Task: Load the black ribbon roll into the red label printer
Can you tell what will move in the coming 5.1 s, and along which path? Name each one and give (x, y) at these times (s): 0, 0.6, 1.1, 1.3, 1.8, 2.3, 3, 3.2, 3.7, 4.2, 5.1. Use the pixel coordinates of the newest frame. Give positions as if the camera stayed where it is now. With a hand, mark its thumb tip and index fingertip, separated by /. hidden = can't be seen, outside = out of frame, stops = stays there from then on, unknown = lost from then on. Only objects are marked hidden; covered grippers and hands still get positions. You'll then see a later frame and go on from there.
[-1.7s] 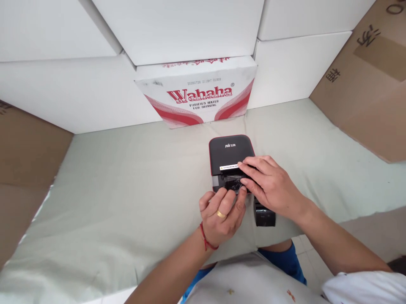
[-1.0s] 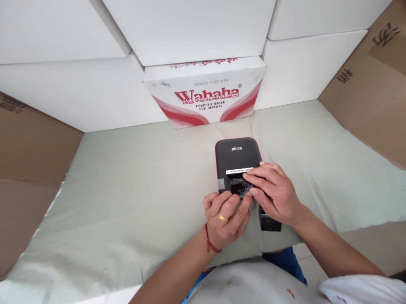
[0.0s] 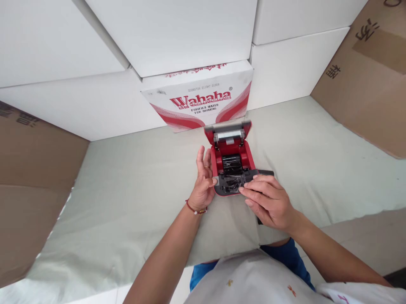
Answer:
black ribbon roll: (232, 162) (228, 167) (297, 173) (295, 184) stops
black ribbon roll: (266, 175) (266, 175) (266, 175) (266, 175) (280, 191) (236, 169) (232, 161) stops
left hand: (220, 179)/(203, 146) (219, 179)/(211, 150) (218, 177)/(211, 150) (218, 177)/(211, 150) (217, 176)/(211, 150) (218, 178)/(212, 150) (218, 176)/(212, 150) (218, 175)/(212, 150) (229, 185)/(214, 159) (229, 185)/(206, 158) (227, 190)/(216, 169)
right hand: (249, 199)/(237, 191) (231, 156)/(229, 161) (289, 167)/(295, 163) (285, 168)/(287, 164) (279, 187)/(269, 181) (237, 161)/(232, 157) (237, 186)/(228, 181) (233, 198)/(229, 179) (235, 201)/(227, 184) (245, 133)/(244, 106) (256, 173)/(232, 167)

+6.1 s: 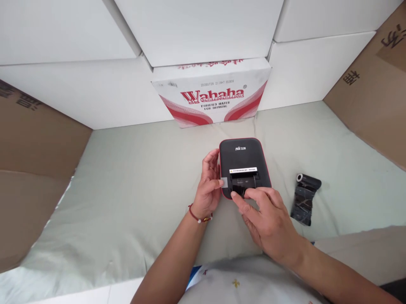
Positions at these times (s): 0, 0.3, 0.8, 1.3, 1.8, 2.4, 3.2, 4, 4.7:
black ribbon roll: (306, 191) (306, 191) (306, 191) (306, 191) (306, 191) (306, 191) (302, 199) (239, 163) hidden
black ribbon roll: (240, 161) (240, 161) (240, 161) (240, 161) (237, 163) (276, 209) stops
left hand: (225, 180)/(218, 151) (224, 181)/(219, 151) (227, 179)/(211, 151) (226, 178)/(219, 157) (226, 178)/(220, 158) (224, 177)/(219, 158) (225, 177)/(219, 160) (248, 201)/(256, 193) (246, 195)/(261, 193)
right hand: (246, 204)/(232, 194) (249, 204)/(233, 196) (247, 205)/(234, 195) (253, 157)/(243, 159) (242, 161)/(241, 159) (300, 163)/(295, 157) (286, 190)/(284, 176) (241, 157)/(233, 155) (261, 159)/(246, 157)

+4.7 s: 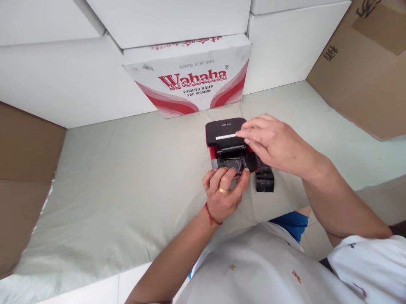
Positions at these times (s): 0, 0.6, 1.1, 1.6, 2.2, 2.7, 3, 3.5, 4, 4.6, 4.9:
black ribbon roll: hidden hidden hidden hidden (218, 149) hidden (290, 163) stops
black ribbon roll: (265, 177) (265, 177) (265, 177) (265, 177) (265, 177) (265, 177) (265, 177) (265, 165) (274, 163) (221, 144) (216, 149)
left hand: (237, 175)/(250, 171) (239, 176)/(249, 173) (213, 161)/(207, 143) (218, 163)/(202, 126) (217, 162)/(207, 130) (217, 163)/(208, 131) (216, 162)/(208, 132) (215, 162)/(206, 133) (215, 162)/(207, 133) (230, 179)/(238, 168) (232, 176)/(238, 169)
right hand: (247, 138)/(233, 139) (253, 154)/(238, 156) (247, 178)/(227, 176) (246, 181)/(222, 173) (235, 142)/(229, 143) (255, 147)/(252, 138) (293, 153)/(295, 150) (259, 153)/(253, 148) (277, 157)/(267, 146) (234, 139)/(227, 134) (227, 143)/(222, 136)

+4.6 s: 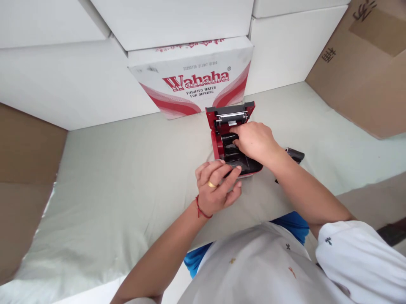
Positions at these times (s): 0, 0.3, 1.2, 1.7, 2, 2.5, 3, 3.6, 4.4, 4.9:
black ribbon roll: (294, 156) (294, 156) (294, 156) (294, 156) (294, 156) (294, 156) (294, 156) (294, 156) (292, 161) (260, 162)
black ribbon roll: (230, 143) (229, 146) hidden hidden hidden hidden (229, 148) (266, 140) (272, 184) (272, 184)
left hand: (235, 178)/(243, 168) (237, 175)/(243, 169) (237, 178)/(250, 173) (215, 157)/(205, 139) (222, 163)/(211, 130) (221, 162)/(203, 129) (221, 163)/(211, 133) (221, 162)/(211, 133) (221, 161)/(212, 133) (220, 160)/(212, 138)
right hand: (237, 139)/(230, 135) (231, 143)/(225, 137) (251, 155)/(238, 153) (249, 172)/(226, 171) (250, 181)/(225, 174) (244, 182)/(223, 179) (243, 141)/(232, 143) (270, 139)/(264, 135) (290, 157)/(285, 153) (259, 156)/(243, 153)

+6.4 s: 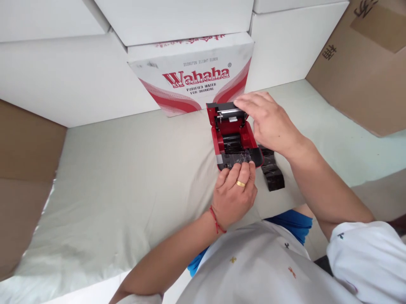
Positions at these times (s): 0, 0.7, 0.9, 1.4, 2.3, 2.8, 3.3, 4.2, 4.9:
black ribbon roll: (232, 141) hidden hidden hidden (231, 144) (256, 134) (297, 153) stops
black ribbon roll: (270, 166) (270, 166) (270, 166) (270, 166) (270, 166) (270, 166) (270, 166) (241, 149) (232, 143)
left hand: (248, 181)/(261, 159) (249, 178)/(255, 166) (248, 179)/(258, 166) (217, 155)/(204, 134) (221, 161)/(210, 129) (221, 160)/(212, 129) (221, 159)/(212, 129) (220, 159)/(212, 130) (234, 172)/(243, 161)
right hand: (253, 114)/(226, 103) (250, 151)/(241, 153) (254, 150)/(237, 145) (264, 176)/(243, 169) (236, 139)/(231, 141) (262, 140)/(255, 133) (280, 146)/(273, 141) (242, 144)/(237, 138) (233, 136)/(229, 133)

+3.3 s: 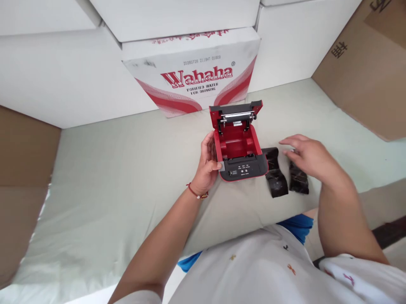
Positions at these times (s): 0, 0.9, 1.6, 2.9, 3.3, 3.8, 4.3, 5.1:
black ribbon roll: (274, 166) (245, 155) (235, 148) (236, 148) hidden hidden hidden hidden
left hand: (223, 166)/(214, 133) (222, 167)/(214, 134) (237, 179)/(247, 169) (237, 180)/(251, 176) (238, 182)/(249, 177) (238, 183)/(249, 179) (219, 170)/(223, 161) (220, 161)/(207, 133)
right hand: (284, 151)/(277, 144) (246, 150)/(240, 142) (236, 141)/(231, 137) (261, 107)/(250, 89) (256, 140)/(239, 138) (259, 158)/(240, 155) (253, 177)/(231, 176) (256, 190)/(232, 179)

